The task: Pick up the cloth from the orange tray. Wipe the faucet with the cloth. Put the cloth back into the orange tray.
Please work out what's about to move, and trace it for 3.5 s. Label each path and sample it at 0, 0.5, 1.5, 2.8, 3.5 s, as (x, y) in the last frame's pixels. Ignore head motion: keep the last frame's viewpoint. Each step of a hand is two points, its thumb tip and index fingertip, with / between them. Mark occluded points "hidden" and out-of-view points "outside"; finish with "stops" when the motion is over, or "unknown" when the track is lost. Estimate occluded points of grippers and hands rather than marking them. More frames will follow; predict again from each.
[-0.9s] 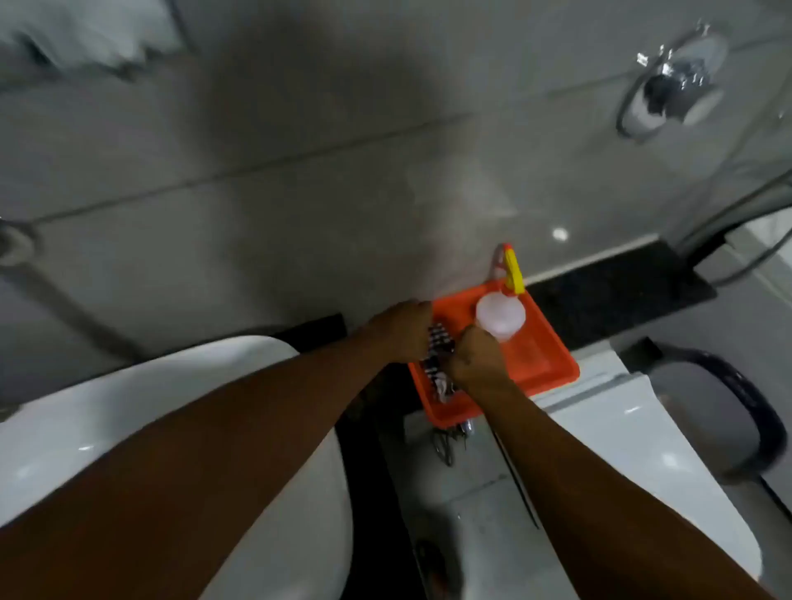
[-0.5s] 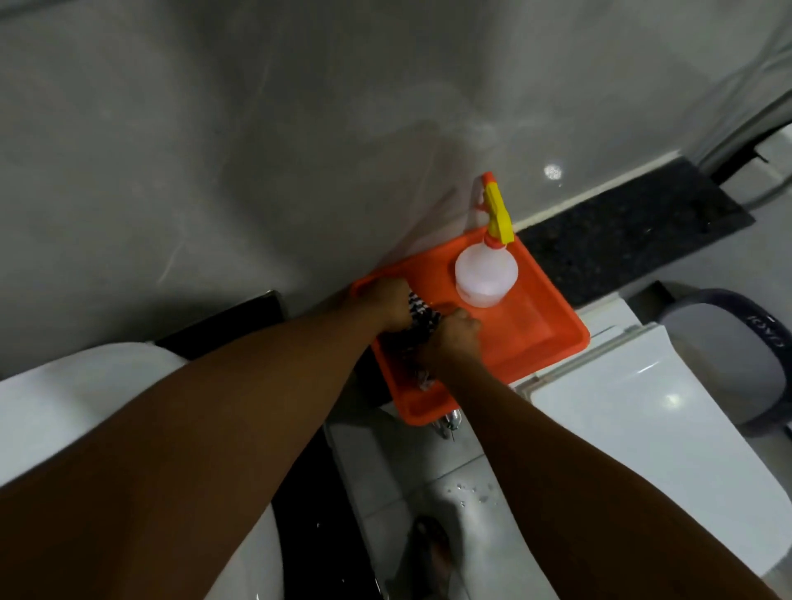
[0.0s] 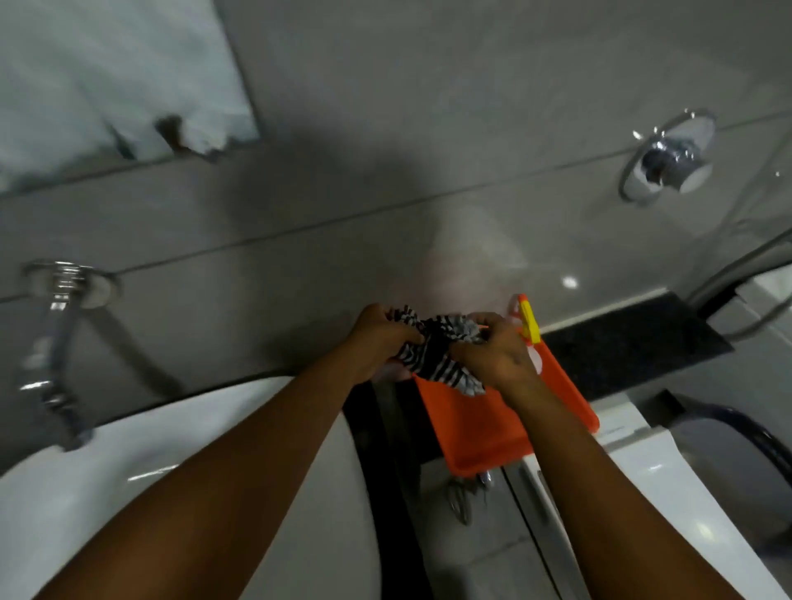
black and white checkered cloth: (436, 349) (13, 294) (96, 302) (55, 326) (291, 430)
left hand: (424, 341)/(411, 326) outside (92, 281)/(106, 289) (57, 328)/(97, 330) (276, 417)/(306, 409)
right hand: (452, 350)/(463, 325) (26, 283)/(68, 234) (180, 263)/(140, 198) (185, 271)/(142, 201) (305, 440)/(298, 415)

